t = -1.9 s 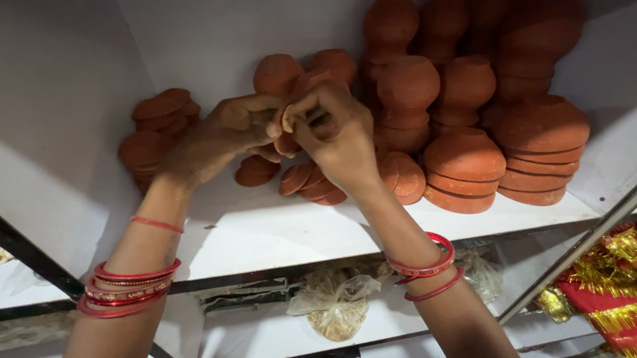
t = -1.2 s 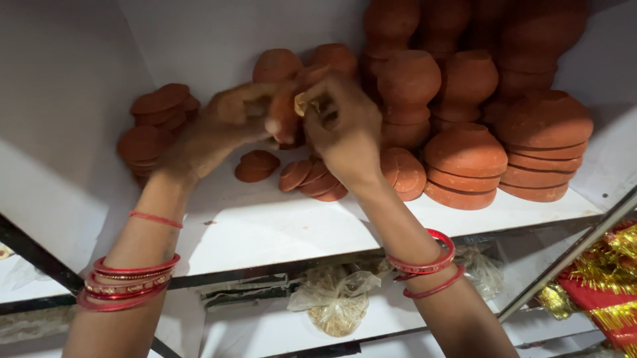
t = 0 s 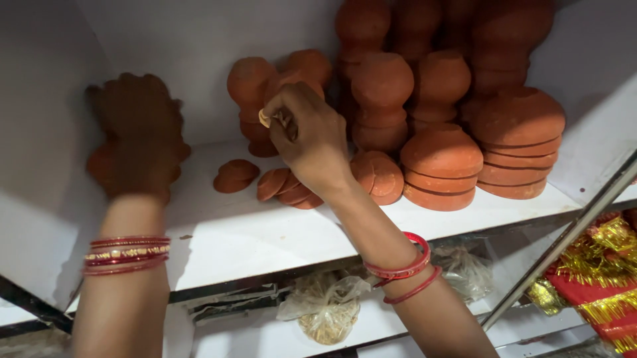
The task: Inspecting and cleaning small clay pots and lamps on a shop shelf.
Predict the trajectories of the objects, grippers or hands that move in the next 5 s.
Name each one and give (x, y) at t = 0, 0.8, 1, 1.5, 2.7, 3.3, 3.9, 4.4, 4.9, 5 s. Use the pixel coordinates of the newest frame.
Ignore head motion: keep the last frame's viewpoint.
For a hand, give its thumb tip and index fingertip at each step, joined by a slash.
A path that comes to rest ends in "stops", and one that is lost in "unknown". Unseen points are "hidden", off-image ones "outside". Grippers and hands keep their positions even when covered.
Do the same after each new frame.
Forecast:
small yellow wiping scrap: (266, 117) (259, 120) (260, 114) (262, 113) (276, 97) (261, 129) (259, 106) (265, 109) (256, 106) (252, 105)
small terracotta lamp: (240, 171) (245, 137) (260, 141) (257, 123) (260, 117) (255, 119) (258, 126) (269, 131) (263, 125) (264, 123)
left hand: (178, 138)/(158, 123) (253, 159)/(245, 141) (257, 140)/(264, 114) (240, 127)/(275, 95) (249, 122)/(272, 89) (247, 121)/(265, 92) (235, 113)/(270, 99) (252, 116)/(277, 102) (248, 114)/(265, 87) (247, 110)/(263, 82)
right hand: (273, 121)/(271, 113) (266, 126)/(266, 115) (265, 117)/(266, 102) (271, 114)/(265, 103) (281, 108)/(276, 85) (263, 135)/(262, 121) (281, 116)/(259, 106) (277, 110)/(264, 105) (269, 118)/(255, 96) (251, 122)/(252, 100)

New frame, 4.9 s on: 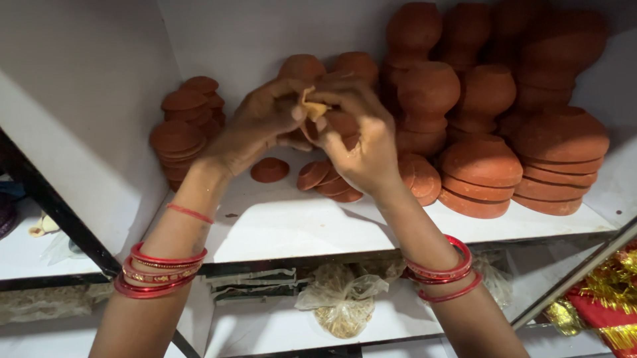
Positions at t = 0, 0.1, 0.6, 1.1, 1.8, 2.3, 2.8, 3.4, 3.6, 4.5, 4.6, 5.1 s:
small yellow wiping scrap: (314, 106) (309, 106) (316, 109) (315, 104) (316, 109) (314, 102) (318, 109) (319, 104) (312, 108) (314, 119) (301, 123) (303, 124)
small terracotta lamp: (314, 125) (314, 123) (317, 124) (319, 128) (311, 128) (309, 120) (312, 115) (311, 114) (308, 108) (307, 99) (284, 84) hidden
left hand: (305, 113)/(317, 90) (303, 110)/(316, 85) (310, 122)/(323, 95) (310, 122)/(323, 96) (305, 120)/(326, 98) (312, 112)/(325, 90) (312, 126)/(328, 87) (309, 113)/(325, 82) (307, 109)/(320, 81) (305, 112)/(312, 77) (296, 102)/(292, 55) (215, 111)/(186, 100)
right hand: (322, 119)/(315, 97) (306, 122)/(311, 100) (329, 118)/(325, 105) (331, 117)/(322, 111) (326, 123)/(321, 119) (323, 125)/(321, 113) (328, 119)/(325, 108) (335, 122)/(321, 101) (328, 124)/(320, 111) (313, 125)/(315, 113) (304, 131)/(305, 116) (305, 131)/(303, 119)

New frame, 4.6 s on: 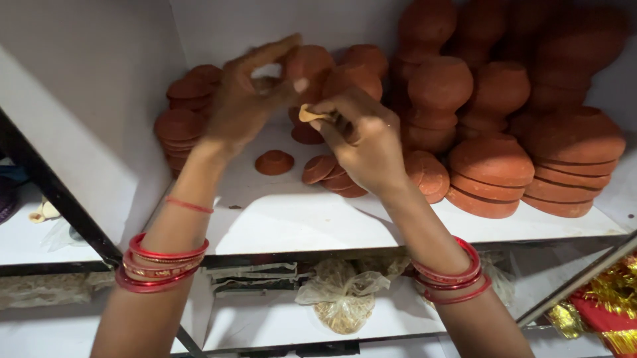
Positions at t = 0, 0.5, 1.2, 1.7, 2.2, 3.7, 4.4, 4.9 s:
small yellow wiping scrap: (312, 113) (314, 115) (316, 111) (314, 113) (318, 115) (321, 115) (334, 105) (325, 104)
small terracotta lamp: (298, 72) hidden hidden hidden (181, 117) stops
small terracotta lamp: (274, 162) (274, 162) (274, 162) (274, 162) (284, 161) (318, 109) (293, 108) (293, 112)
left hand: (307, 92)/(304, 42) (222, 100)/(192, 87) (225, 111)/(185, 87) (247, 90)/(229, 65) (289, 175)/(290, 145) (303, 93)/(331, 79) (325, 109)/(323, 101) (319, 99)/(326, 103)
right hand: (314, 122)/(316, 107) (315, 122)/(314, 110) (319, 118)/(317, 106) (316, 119)/(315, 107) (320, 119)/(321, 110) (324, 119)/(322, 104) (339, 113)/(331, 91) (335, 108)/(338, 94)

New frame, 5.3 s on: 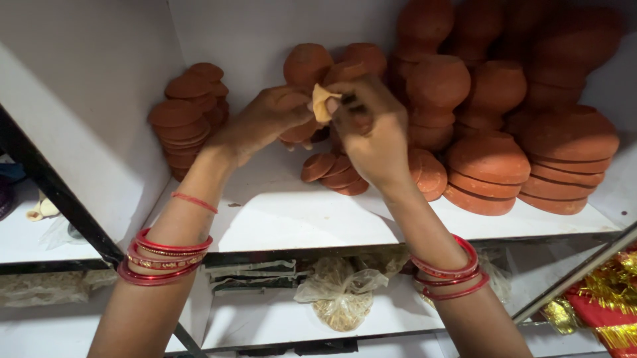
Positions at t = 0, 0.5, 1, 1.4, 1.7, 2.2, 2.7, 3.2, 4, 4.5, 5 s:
small yellow wiping scrap: (322, 103) (321, 105) (320, 103) (315, 114) (313, 123) (316, 99) (316, 97) (315, 105) (316, 98) (319, 105) (315, 112)
small terracotta lamp: (296, 116) (284, 98) (279, 93) (286, 106) (287, 111) (281, 96) (280, 97) (286, 105) (282, 98) (283, 102) (280, 104)
left hand: (315, 107)/(320, 116) (312, 98)/(314, 92) (313, 109)/(312, 93) (317, 122)/(316, 119) (317, 120)/(313, 118) (313, 111)/(313, 86) (307, 106)/(305, 79) (316, 120)/(315, 100) (314, 115)/(318, 90) (313, 113)/(318, 98) (312, 116)/(313, 100)
right hand: (329, 102)/(330, 88) (331, 118)/(321, 90) (338, 102)/(337, 88) (310, 129)/(315, 98) (318, 130)/(313, 106) (329, 109)/(325, 95) (319, 114)/(320, 84) (328, 104)/(327, 85) (333, 97)/(336, 88) (331, 107)/(323, 84) (324, 110)/(324, 109)

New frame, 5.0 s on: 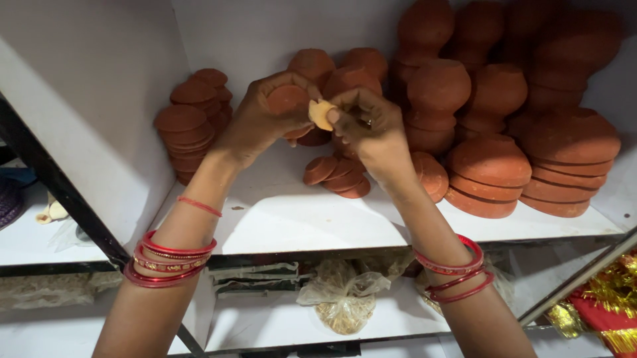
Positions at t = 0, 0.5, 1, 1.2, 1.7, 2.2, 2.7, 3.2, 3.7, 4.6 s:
small yellow wiping scrap: (321, 114) (317, 119) (330, 105) (330, 110) (321, 102) (328, 113) (324, 114) (327, 110) (342, 92) (329, 118)
small terracotta lamp: (289, 106) (295, 106) (302, 111) (300, 108) (291, 104) (300, 117) (324, 127) (331, 109) stops
left hand: (318, 118)/(319, 103) (323, 122)/(321, 91) (331, 124)/(330, 105) (330, 120)/(326, 101) (322, 101)/(319, 98) (328, 113)/(324, 116) (323, 119)/(330, 108) (317, 102)/(337, 85) (325, 111)/(336, 85) (316, 111)/(337, 90)
right hand: (330, 113)/(331, 111) (323, 119)/(328, 118) (331, 117)/(342, 111) (334, 119)/(341, 110) (320, 128)/(326, 102) (327, 118)/(330, 100) (334, 118)/(332, 111) (336, 116)/(334, 104) (343, 100)/(349, 84) (341, 121)/(333, 113)

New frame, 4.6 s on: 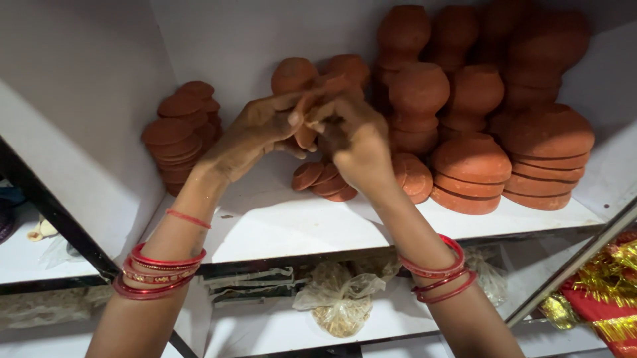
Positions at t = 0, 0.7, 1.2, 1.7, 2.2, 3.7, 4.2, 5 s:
small yellow wiping scrap: (314, 124) (305, 130) (297, 134) (298, 140) (308, 129) (321, 121) (315, 132) (325, 115)
small terracotta lamp: (309, 120) (279, 90) (180, 58) (206, 89) stops
small terracotta lamp: (308, 175) (308, 175) (308, 175) (308, 175) (308, 175) (320, 135) (316, 119) (321, 126)
left hand: (298, 119)/(320, 97) (288, 99)/(274, 67) (193, 77)/(184, 64) (198, 68)/(206, 92) (207, 113)/(203, 125) (306, 126)/(329, 117) (304, 125)/(323, 93) (301, 119)/(324, 106)
right hand: (325, 127)/(316, 119) (315, 135)/(307, 128) (307, 140)/(297, 136) (312, 149)/(299, 140) (317, 135)/(311, 131) (324, 124)/(323, 112) (319, 133)/(319, 124) (333, 120)/(330, 111)

